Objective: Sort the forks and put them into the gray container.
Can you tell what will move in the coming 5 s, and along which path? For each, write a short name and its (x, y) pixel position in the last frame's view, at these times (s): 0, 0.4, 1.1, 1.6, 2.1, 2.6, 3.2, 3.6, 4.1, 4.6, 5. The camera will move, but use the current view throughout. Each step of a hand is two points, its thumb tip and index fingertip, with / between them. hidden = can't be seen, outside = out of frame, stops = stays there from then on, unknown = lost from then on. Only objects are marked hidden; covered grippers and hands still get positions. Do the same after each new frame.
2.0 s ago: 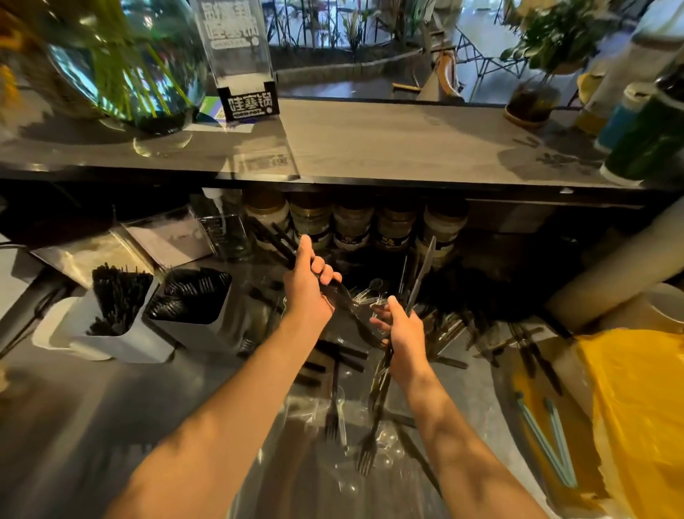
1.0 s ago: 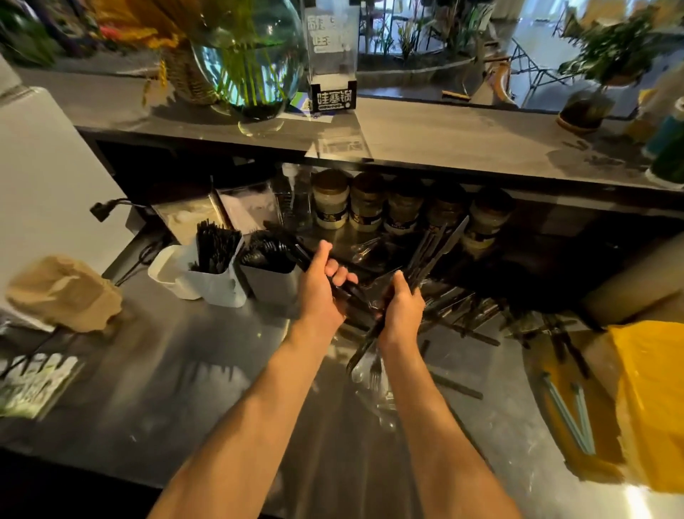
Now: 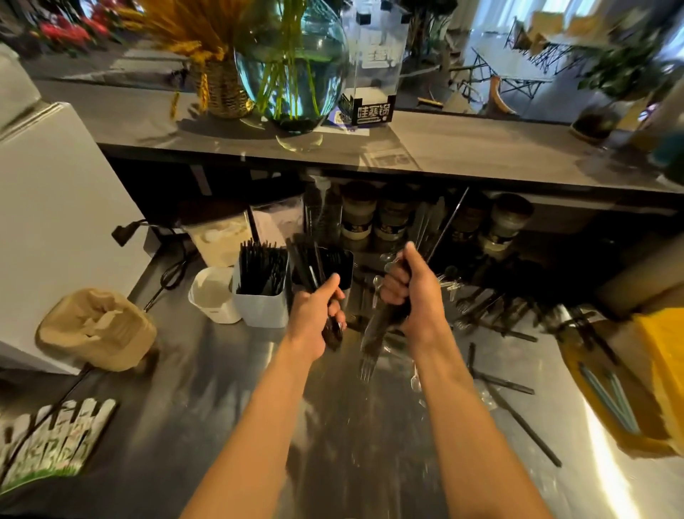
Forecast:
bundle of black plastic forks: (316, 291) (338, 296) (323, 294) (290, 271) (217, 272) (158, 289) (188, 270) (244, 265) (280, 275) (279, 277) (267, 268)
bunch of mixed black plastic forks and knives: (400, 289) (417, 233) (403, 247) (347, 270) (292, 264) (247, 237) (248, 261) (297, 289) (325, 311) (328, 309) (321, 303)
black plastic knife: hidden hidden hidden (353, 221) (288, 218) (235, 204) (228, 212) (289, 240) (312, 256) (326, 262) (327, 264)
left hand: (339, 277)/(339, 299) (357, 278)/(356, 290) (335, 280)/(346, 292) (299, 260)/(307, 270) (222, 255)/(234, 258) (167, 272)/(181, 275) (200, 254)/(215, 257) (262, 247)/(275, 256) (306, 266)/(305, 270) (306, 265)/(307, 276) (285, 256)/(289, 265)
right hand: (405, 246)/(398, 262) (418, 203)/(406, 219) (387, 221)/(387, 221) (319, 269)/(322, 275) (266, 271)/(272, 276) (238, 250)/(243, 253) (230, 237)/(226, 265) (276, 259)/(271, 293) (310, 270)/(297, 312) (324, 275)/(305, 301) (322, 276)/(307, 296)

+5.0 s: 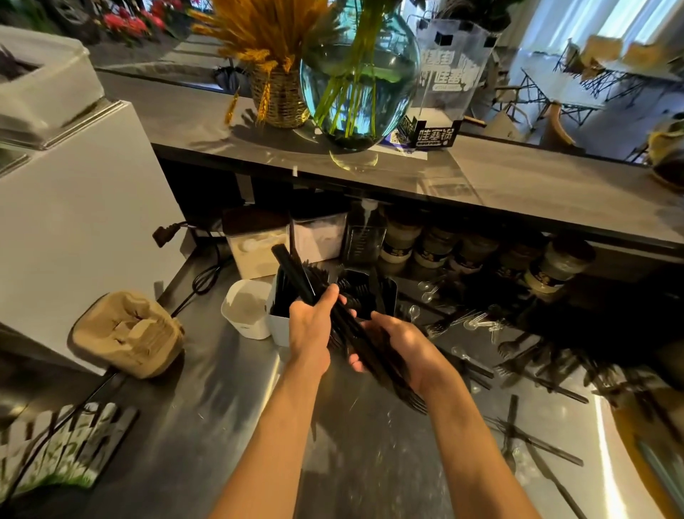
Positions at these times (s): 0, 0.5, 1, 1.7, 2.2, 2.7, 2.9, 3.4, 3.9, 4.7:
bundle of black plastic forks: (311, 297) (287, 297) (283, 311) (282, 302) (245, 297) (238, 288) (227, 287) (199, 303) (199, 303) (275, 292)
bunch of mixed black plastic forks and knives: (367, 345) (350, 340) (329, 320) hidden hidden hidden hidden hidden hidden hidden
black plastic knife: (378, 303) (377, 305) (419, 303) (389, 278) (336, 244) (276, 255) hidden hidden hidden hidden
black plastic knife: hidden hidden hidden hidden hidden (274, 296) (254, 276) (314, 257) (268, 284) (294, 274)
left hand: (332, 287)/(334, 295) (301, 286)/(306, 293) (304, 295)/(300, 295) (299, 288)/(302, 279) (262, 285)/(264, 279) (259, 281)/(257, 274) (248, 274)/(239, 272) (215, 279)/(203, 287) (215, 280)/(212, 288) (291, 281)/(291, 271)
right hand: (371, 315)/(353, 336) (369, 315)/(362, 334) (403, 305)/(375, 303) (394, 291)/(375, 286) (325, 267)/(322, 251) (290, 260)/(280, 257) (274, 287)/(270, 301) (325, 262)/(324, 257) (303, 272)/(301, 264) (344, 270)/(333, 280)

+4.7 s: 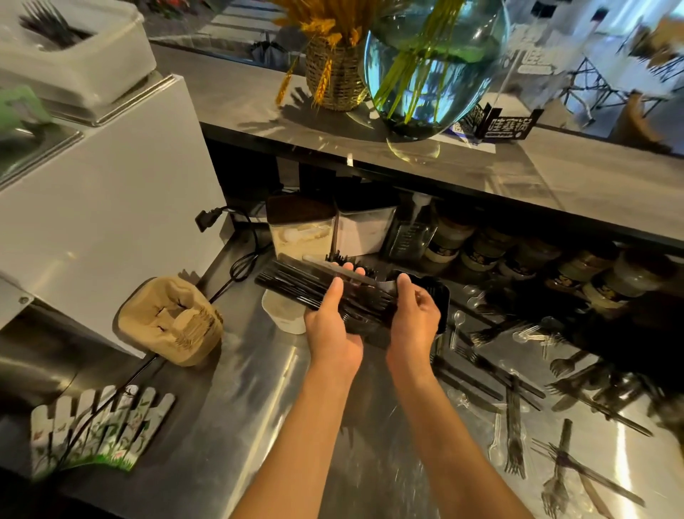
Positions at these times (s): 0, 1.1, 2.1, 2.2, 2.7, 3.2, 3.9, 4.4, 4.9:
bundle of black plastic forks: (326, 293) (323, 294) (316, 298) (306, 296) (305, 296) (313, 297) (316, 288) (288, 293) (298, 286)
black plastic fork: hidden (358, 289) (394, 264) (420, 260) (460, 288) (412, 289) hidden hidden hidden
left hand: (344, 283)/(343, 272) (334, 278)/(337, 275) (341, 279)/(343, 278) (329, 279)/(332, 278) (326, 280)/(328, 278) (336, 283)/(337, 284) (338, 277)/(342, 262) (309, 277)/(310, 264) (332, 279)/(336, 269)
right hand: (403, 276)/(389, 286) (400, 283)/(399, 290) (446, 270)/(446, 276) (466, 262)/(467, 266) (493, 265)/(491, 262) (423, 292)/(419, 268) (375, 277)/(355, 293) (346, 288)/(341, 311) (342, 279)/(343, 285)

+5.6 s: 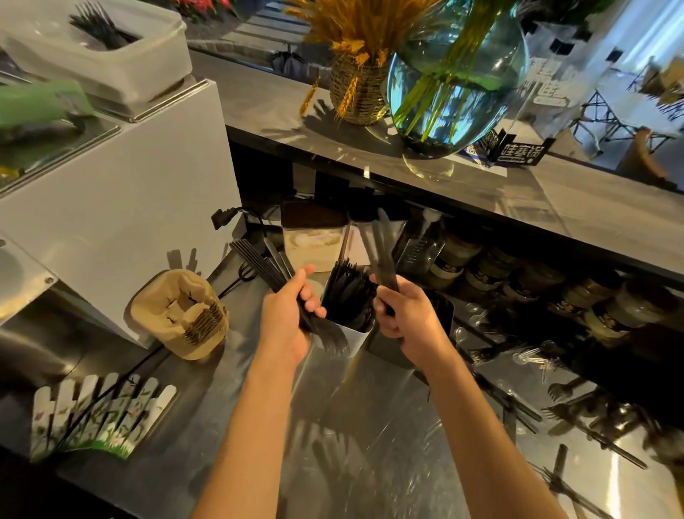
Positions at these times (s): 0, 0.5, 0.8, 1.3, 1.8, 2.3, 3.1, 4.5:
bundle of black plastic forks: (289, 296) (289, 296) (299, 298) (291, 315) (272, 307) (175, 468) outside (267, 322)
few black plastic knives: (385, 262) (378, 246) (377, 255) (360, 275) hidden hidden hidden hidden
black plastic knife: hidden hidden hidden (204, 461) (204, 461) (215, 470) (233, 484) (339, 270)
left hand: (305, 271)/(318, 269) (304, 272)/(314, 270) (304, 266)/(317, 259) (293, 287)/(306, 290) (290, 286)/(296, 277) (187, 414)/(198, 417) (191, 511)/(206, 504) (287, 307)/(295, 293)
right hand: (380, 288)/(371, 284) (347, 251)/(348, 266) (352, 257)/(351, 256) (347, 262)/(345, 254) (340, 261)/(322, 255) (251, 400)/(232, 409) (256, 496)/(261, 506) (340, 281)/(352, 264)

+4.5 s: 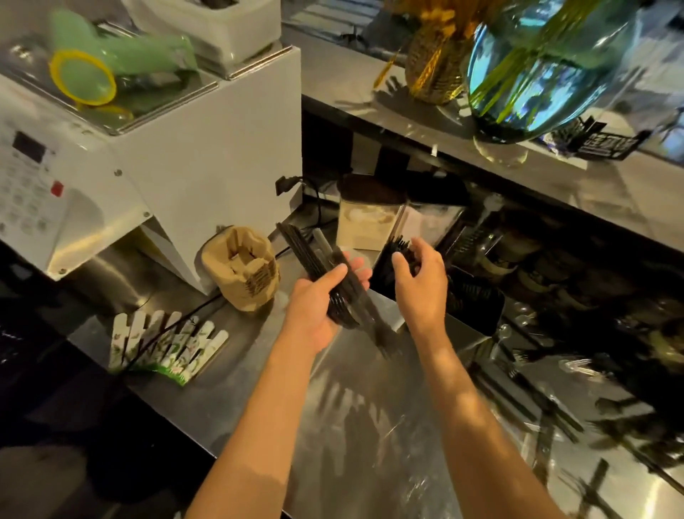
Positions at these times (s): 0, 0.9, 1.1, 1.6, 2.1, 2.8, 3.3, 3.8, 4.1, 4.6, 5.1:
bundle of black plastic forks: (325, 279) (389, 273) (393, 275) (393, 275) (372, 270) (389, 273) (389, 269) (386, 267) (393, 267) (410, 271) (467, 290)
black plastic fork: hidden (458, 291) (502, 283) (543, 298) (604, 256) (513, 271) (510, 294) hidden hidden hidden hidden
black plastic fork: hidden (431, 289) (440, 284) (450, 277) (515, 287) hidden hidden hidden hidden hidden hidden
black plastic knife: hidden hidden hidden (417, 267) (409, 266) (427, 274) (430, 277) (430, 271) (429, 249) (436, 258) (471, 278)
left hand: (345, 269)/(354, 256) (416, 268)/(420, 249) (420, 271)/(419, 254) (419, 268)/(415, 259) (387, 262)/(388, 257) (401, 266)/(406, 260) (408, 264)/(408, 256) (400, 262)/(405, 253) (402, 253)/(412, 244) (422, 261)/(431, 252) (476, 277)/(477, 268)
right hand: (397, 252)/(410, 238) (476, 317)/(471, 309) (509, 309)/(500, 299) (505, 297)/(495, 297) (557, 278)/(549, 286) (500, 280)/(501, 288) (523, 298)/(519, 299) (485, 266)/(469, 279) (519, 257)/(480, 245) (494, 259)/(462, 263) (524, 274)/(528, 257)

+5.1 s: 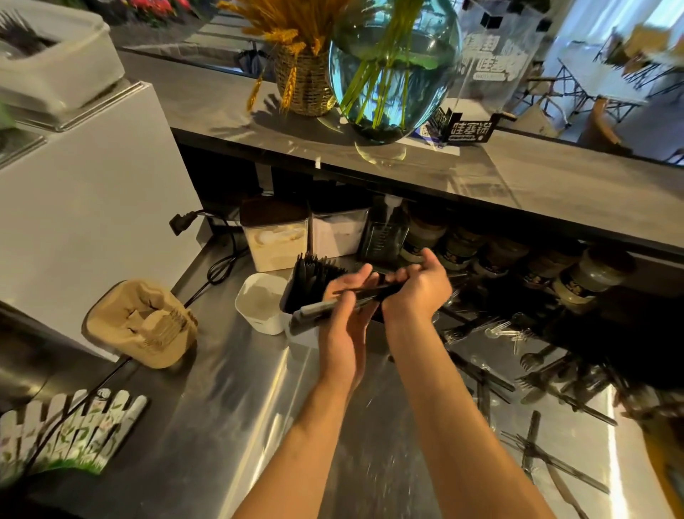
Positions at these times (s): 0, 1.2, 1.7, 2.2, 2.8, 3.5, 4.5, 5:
bundle of black plastic forks: (358, 299) (384, 294) (387, 287) (389, 287) (433, 263) (371, 294) stops
black plastic knife: (358, 287) hidden hidden hidden (292, 285) hidden hidden hidden
left hand: (359, 285)/(364, 275) (373, 315)/(383, 327) (378, 310)/(382, 302) (373, 293)/(387, 314) (325, 275)/(345, 277) (300, 270)/(319, 269) (314, 252)/(325, 241) (463, 350)/(470, 357)
right hand: (416, 266)/(417, 250) (389, 252)/(386, 259) (397, 260)/(394, 255) (392, 258)/(393, 267) (443, 233)/(439, 237) (386, 247)/(377, 262) (375, 239)/(357, 231) (544, 373)/(536, 367)

